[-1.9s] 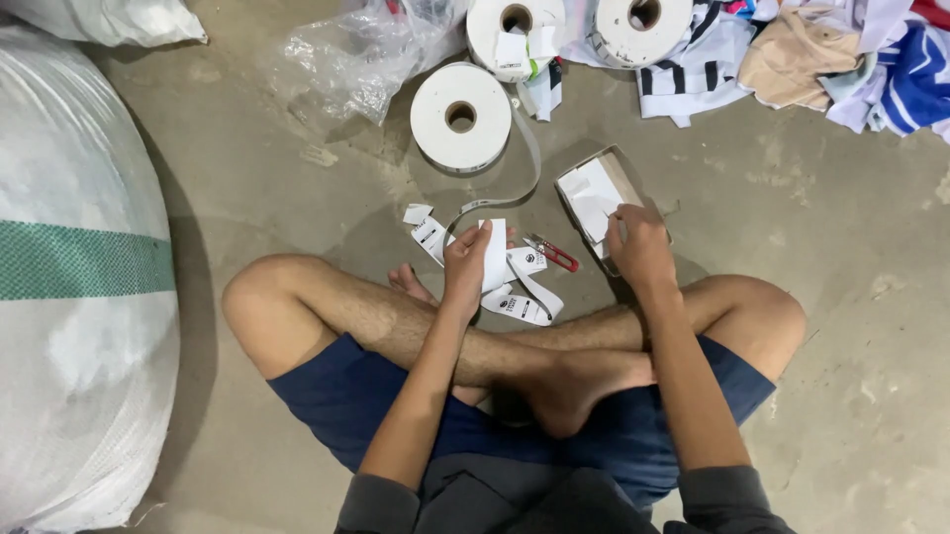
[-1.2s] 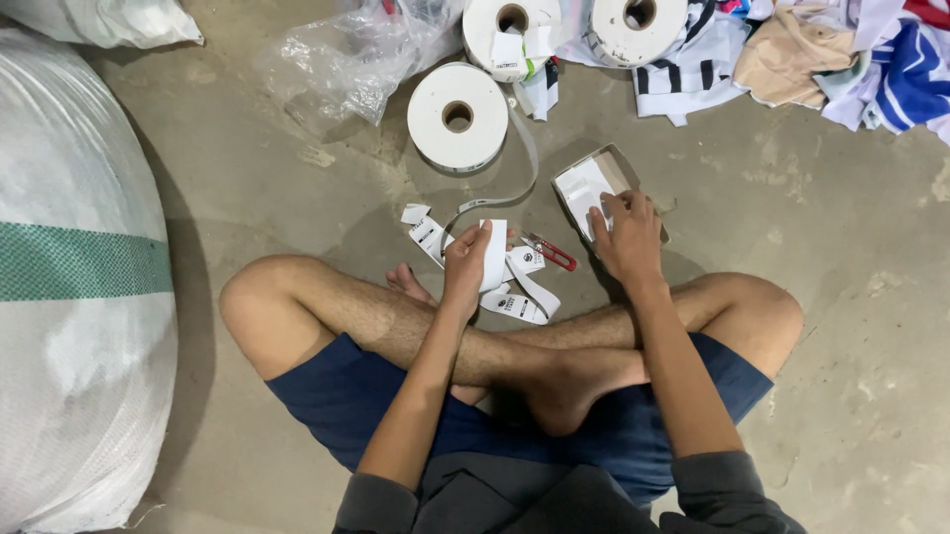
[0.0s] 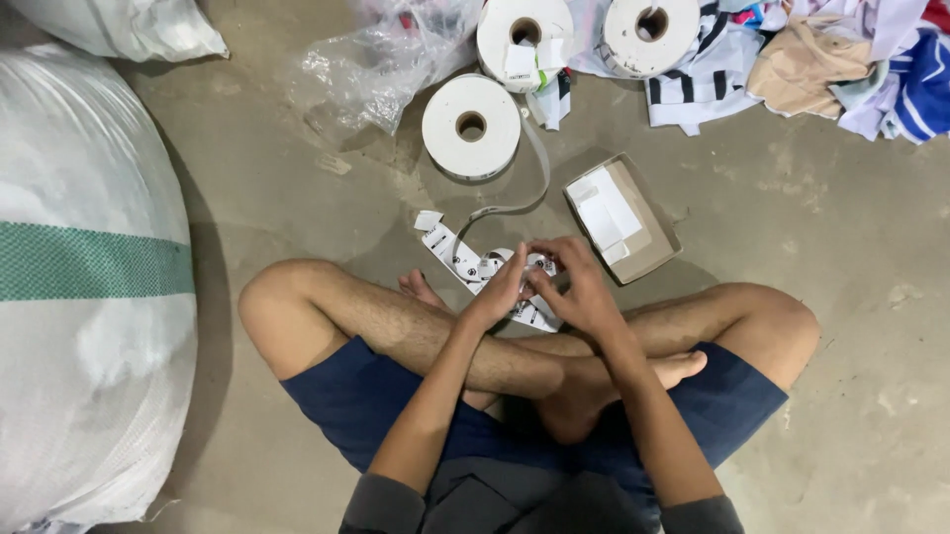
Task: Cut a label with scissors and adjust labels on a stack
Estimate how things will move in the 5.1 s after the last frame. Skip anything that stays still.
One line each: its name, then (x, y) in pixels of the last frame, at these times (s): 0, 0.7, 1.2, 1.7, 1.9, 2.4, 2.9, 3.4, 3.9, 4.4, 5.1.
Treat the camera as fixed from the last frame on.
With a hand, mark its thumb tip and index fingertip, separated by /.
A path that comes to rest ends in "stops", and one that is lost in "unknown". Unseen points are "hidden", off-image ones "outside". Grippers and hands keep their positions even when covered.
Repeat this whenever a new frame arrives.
white printed label strip: (528, 279) (548, 237) (532, 246) (535, 247) (522, 259) (521, 254) (518, 266) (536, 252) stops
left hand: (531, 239)/(545, 243) (520, 241)/(528, 221) (538, 248)/(514, 218) (539, 260)/(526, 242) (529, 245)/(520, 227) (523, 236)/(515, 220) (514, 232)/(515, 230) (533, 256)/(516, 207) (541, 261)/(542, 234) (534, 252)/(533, 244) (535, 250)/(537, 241)
right hand: (526, 275)/(530, 243) (560, 264)/(566, 263) (527, 291)/(536, 293) (530, 287)/(539, 291) (524, 298)/(535, 302) (554, 248)/(545, 261) (524, 284)/(527, 278) (540, 261)/(543, 257) (540, 257)/(544, 251) (545, 255)/(553, 245) (548, 253)/(547, 247)

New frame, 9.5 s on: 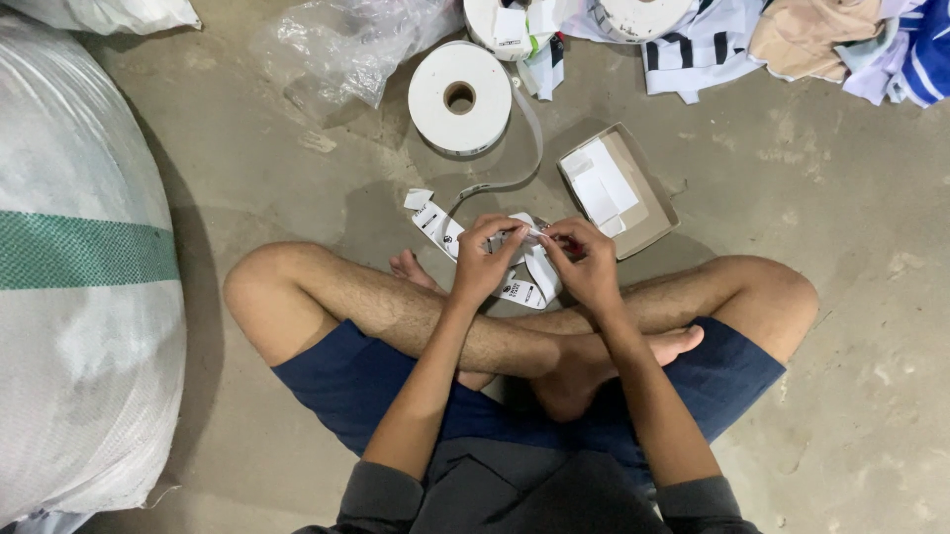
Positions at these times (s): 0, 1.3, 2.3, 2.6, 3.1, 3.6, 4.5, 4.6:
white printed label strip: (534, 249) (546, 242) (544, 250) (546, 254) (533, 263) (530, 263) (522, 254) (515, 248)
left hand: (525, 231)/(526, 225) (544, 243)/(556, 242) (553, 255)/(569, 263) (557, 268)/(571, 274) (532, 233)/(533, 225) (528, 225)/(530, 229) (513, 218)/(517, 224) (495, 210)/(502, 213)
right hand: (540, 238)/(542, 232) (572, 221)/(569, 220) (573, 219)/(569, 221) (567, 223)/(564, 221) (544, 235)/(545, 231) (543, 232)/(543, 231) (561, 221)/(560, 221) (550, 236)/(557, 218)

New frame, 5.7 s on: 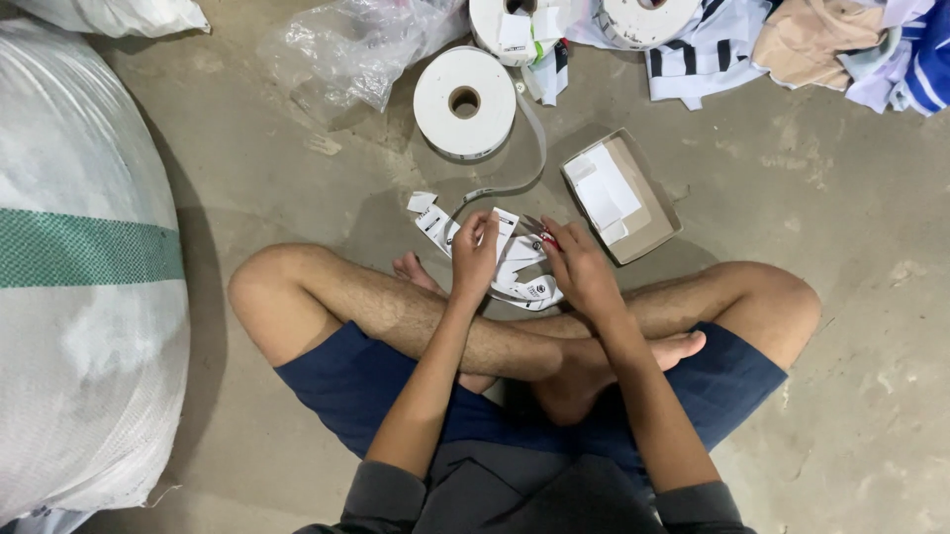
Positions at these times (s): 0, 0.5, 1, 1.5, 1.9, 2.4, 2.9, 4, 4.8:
left hand: (494, 213)/(501, 218) (490, 216)/(502, 223) (489, 215)/(500, 221) (489, 216)/(501, 223) (512, 219)/(512, 221) (511, 219)/(512, 219) (513, 218)/(514, 217) (517, 224)/(519, 222) (523, 226)/(526, 225)

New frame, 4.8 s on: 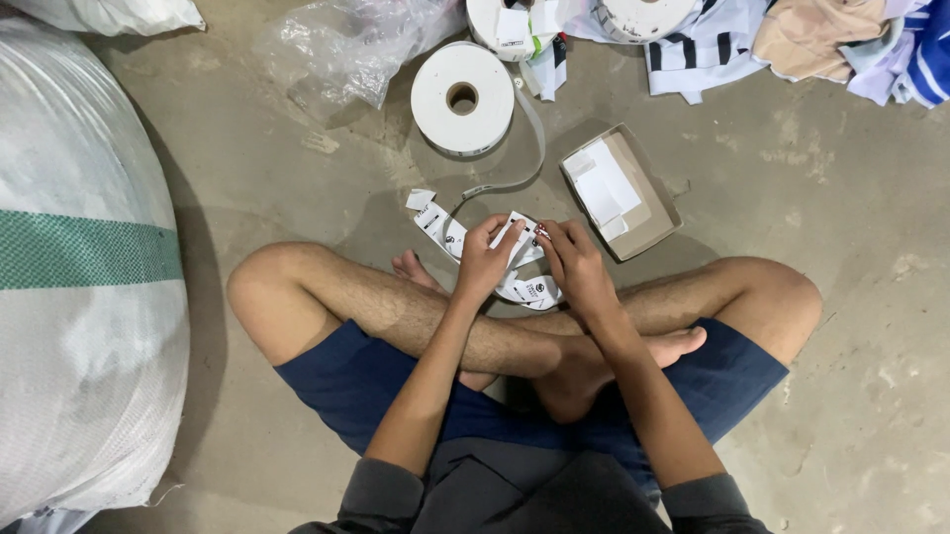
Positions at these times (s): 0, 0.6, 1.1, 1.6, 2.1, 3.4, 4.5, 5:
white printed label strip: (514, 248) (515, 247) (515, 249) (498, 274) (515, 273) (519, 243) stops
red thread snips: (539, 231) (540, 231) (539, 233) (550, 225) (569, 239) stops
cut white label: hidden hidden hidden (492, 232) (532, 231) (621, 191) (602, 187) (598, 190)
left hand: (522, 222)/(524, 221) (526, 224)/(527, 221) (527, 225)/(528, 224) (483, 206)/(489, 212) (514, 210)/(527, 203) (519, 242)/(507, 193) (516, 245)/(504, 202) (518, 243)/(510, 205)
right hand: (537, 237)/(538, 221) (537, 236)/(538, 221) (537, 237)/(538, 222) (552, 235)/(563, 220) (535, 235)/(542, 236) (632, 197)/(634, 198) (606, 178)/(613, 187) (609, 184)/(614, 187)

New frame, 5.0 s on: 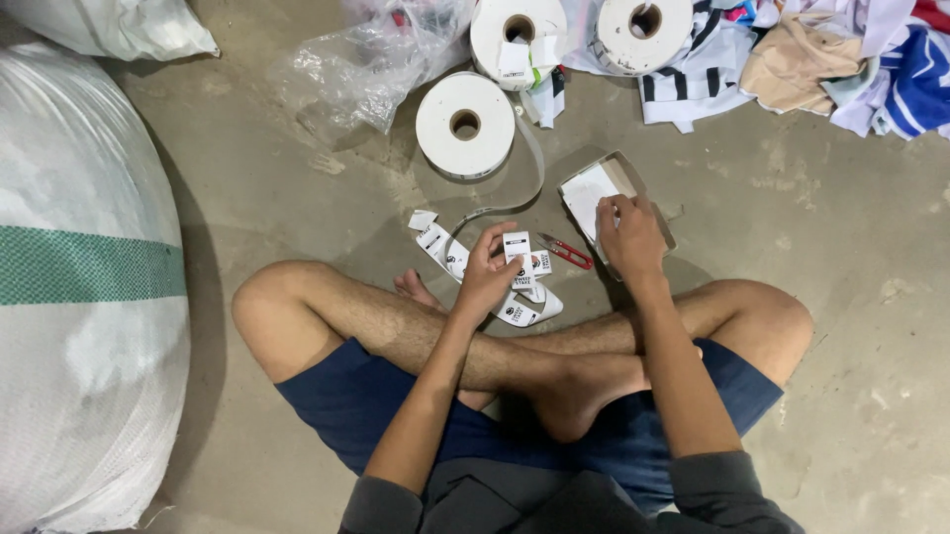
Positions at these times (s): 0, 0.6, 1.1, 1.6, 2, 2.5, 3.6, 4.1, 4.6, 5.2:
left hand: (518, 260)/(510, 222) (526, 265)/(520, 226) (538, 278)/(537, 230) (535, 258)/(536, 226) (537, 267)/(536, 231) (536, 256)/(532, 230) (534, 247)/(532, 241) stops
right hand: (606, 203)/(611, 206) (607, 199)/(613, 203) (553, 240)/(543, 251) (531, 269)/(534, 258) (535, 254)/(536, 252) (538, 255)/(539, 251) (545, 251)/(546, 242) stops

